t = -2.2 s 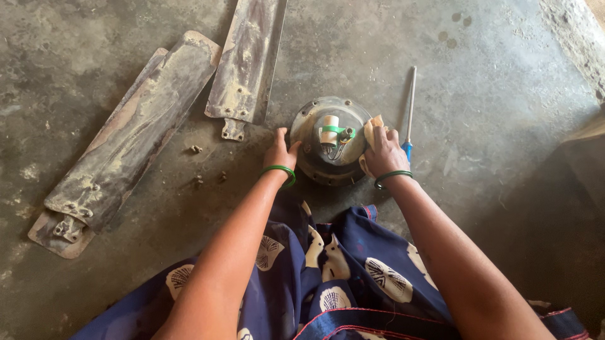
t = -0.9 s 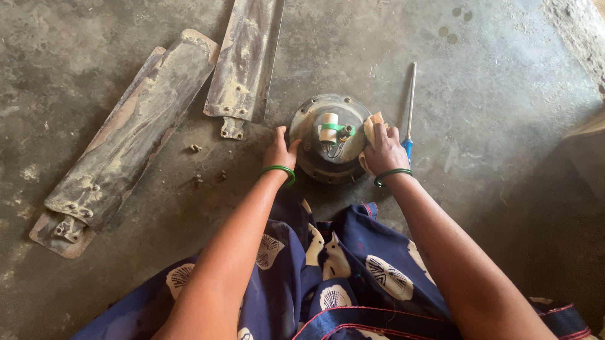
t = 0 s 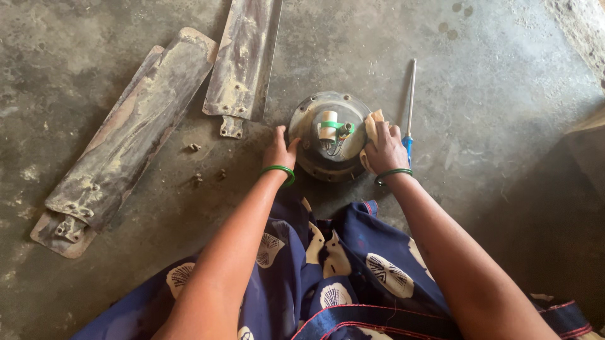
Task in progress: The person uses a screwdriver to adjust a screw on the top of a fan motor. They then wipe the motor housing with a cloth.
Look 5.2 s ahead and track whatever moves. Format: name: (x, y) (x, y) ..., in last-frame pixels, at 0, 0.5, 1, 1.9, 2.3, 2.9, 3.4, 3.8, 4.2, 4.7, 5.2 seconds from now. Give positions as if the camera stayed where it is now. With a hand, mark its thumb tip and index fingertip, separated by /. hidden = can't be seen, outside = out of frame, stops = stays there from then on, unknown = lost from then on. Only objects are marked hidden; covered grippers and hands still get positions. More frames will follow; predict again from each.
round grey fan motor: (331, 136) (331, 136) (332, 137) (332, 140) (333, 140) (338, 141) (333, 140) (334, 139) (335, 144) (337, 137) (338, 146)
beige wiping cloth: (372, 123) (372, 122) (371, 128) (370, 111) (357, 104) (374, 100) (365, 108) (375, 113) (342, 102) (368, 127) (350, 100)
left hand: (298, 139)/(283, 126) (298, 141)/(283, 128) (299, 143)/(284, 130) (300, 144)/(285, 131) (300, 143)/(284, 130) (304, 142)/(290, 128) (303, 145)/(288, 137) (309, 156)/(287, 145) (303, 144)/(291, 126) (308, 149)/(290, 137) (306, 147)/(293, 132)
right hand: (370, 144)/(375, 126) (370, 143)/(374, 125) (369, 143)/(375, 124) (370, 120)/(370, 105) (366, 129)/(353, 103) (377, 116)/(369, 103) (371, 140)/(363, 114) (379, 132)/(380, 124) (354, 124)/(338, 105) (375, 151)/(363, 135) (367, 120)/(351, 101)

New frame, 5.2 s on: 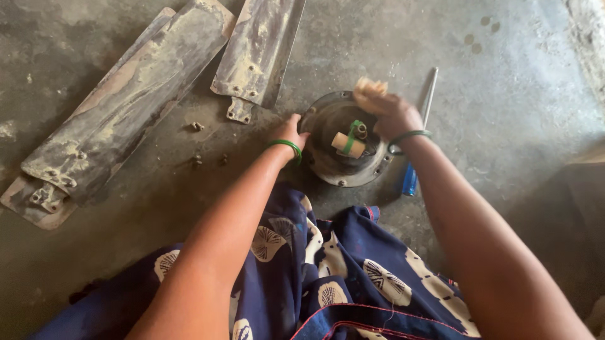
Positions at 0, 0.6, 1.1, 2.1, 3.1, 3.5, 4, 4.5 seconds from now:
beige wiping cloth: (370, 93) (394, 133) (373, 86) (382, 107) (385, 123) (389, 112) (389, 124) (388, 125)
right hand: (382, 118)/(370, 94) (390, 155)/(393, 144) (383, 115)/(372, 99) (385, 136)/(383, 120) (392, 138)/(393, 125) (390, 135)/(394, 116) (387, 145)/(391, 131) (390, 141)/(394, 129)

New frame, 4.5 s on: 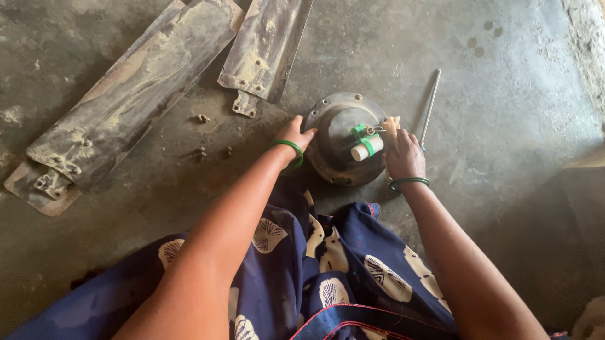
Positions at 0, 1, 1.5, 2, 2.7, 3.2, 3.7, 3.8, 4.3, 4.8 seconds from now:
beige wiping cloth: (390, 128) (392, 126) (392, 126) (389, 125) (391, 112) (391, 138) (393, 115) (381, 106) (395, 132) (392, 164)
left hand: (316, 130)/(300, 115) (315, 130)/(299, 124) (314, 131)/(297, 126) (311, 132)/(296, 128) (310, 135)/(296, 137) (312, 137)/(301, 146) (311, 130)/(287, 128) (310, 124)/(294, 120) (314, 131)/(300, 130) (319, 148)/(305, 152)
right hand: (392, 144)/(396, 132) (388, 145)/(395, 134) (389, 143)/(396, 132) (389, 144)/(393, 132) (393, 132)/(393, 119) (378, 166)/(387, 144) (391, 128)/(386, 112) (383, 121)/(379, 109) (382, 161)/(390, 133) (375, 170)/(392, 157)

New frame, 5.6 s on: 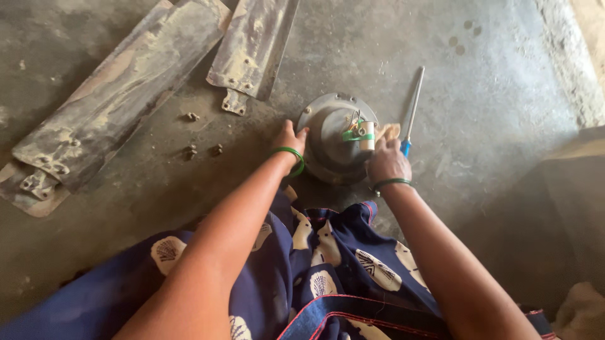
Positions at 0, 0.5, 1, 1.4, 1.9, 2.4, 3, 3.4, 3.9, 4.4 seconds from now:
beige wiping cloth: (389, 135) (387, 155) (383, 159) (376, 158) (361, 187) (363, 184) stops
left hand: (308, 128)/(291, 123) (309, 135)/(291, 129) (306, 134)/(291, 132) (305, 135)/(291, 135) (306, 137)/(289, 133) (306, 140)/(290, 137) stops
right hand: (367, 161)/(382, 141) (357, 174)/(376, 162) (353, 174)/(376, 162) (357, 169)/(374, 159) (361, 167)/(374, 159) (362, 164)/(374, 157) (363, 166)/(378, 155) stops

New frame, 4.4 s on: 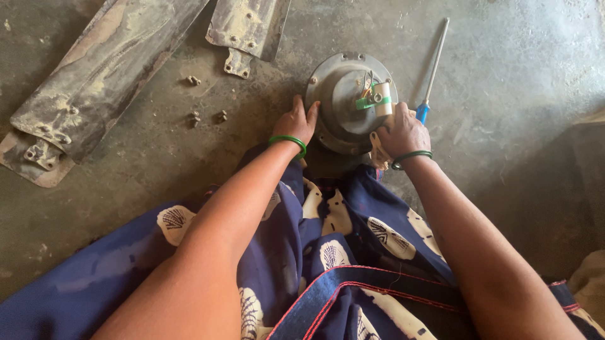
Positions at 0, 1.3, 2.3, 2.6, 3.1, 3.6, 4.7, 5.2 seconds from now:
round grey fan motor: (351, 103) (351, 104) (350, 102) (350, 102) (351, 103) (350, 104) (371, 110) (359, 107)
beige wiping cloth: (379, 146) (380, 149) (380, 148) (379, 148) (380, 146) (428, 121) (447, 73) (338, 37)
left hand: (317, 104)/(298, 97) (316, 105)/(298, 97) (317, 104)/(297, 96) (316, 103)/(296, 95) (315, 102)/(298, 97) (301, 83)/(288, 87) (420, 71)/(430, 60) (325, 108)/(322, 88)
right hand: (380, 129)/(397, 116) (381, 130)/(397, 117) (383, 128)/(398, 115) (382, 128)/(398, 115) (382, 127)/(392, 120) (435, 115)/(425, 94) (462, 44)/(435, 26) (334, 65)/(330, 55)

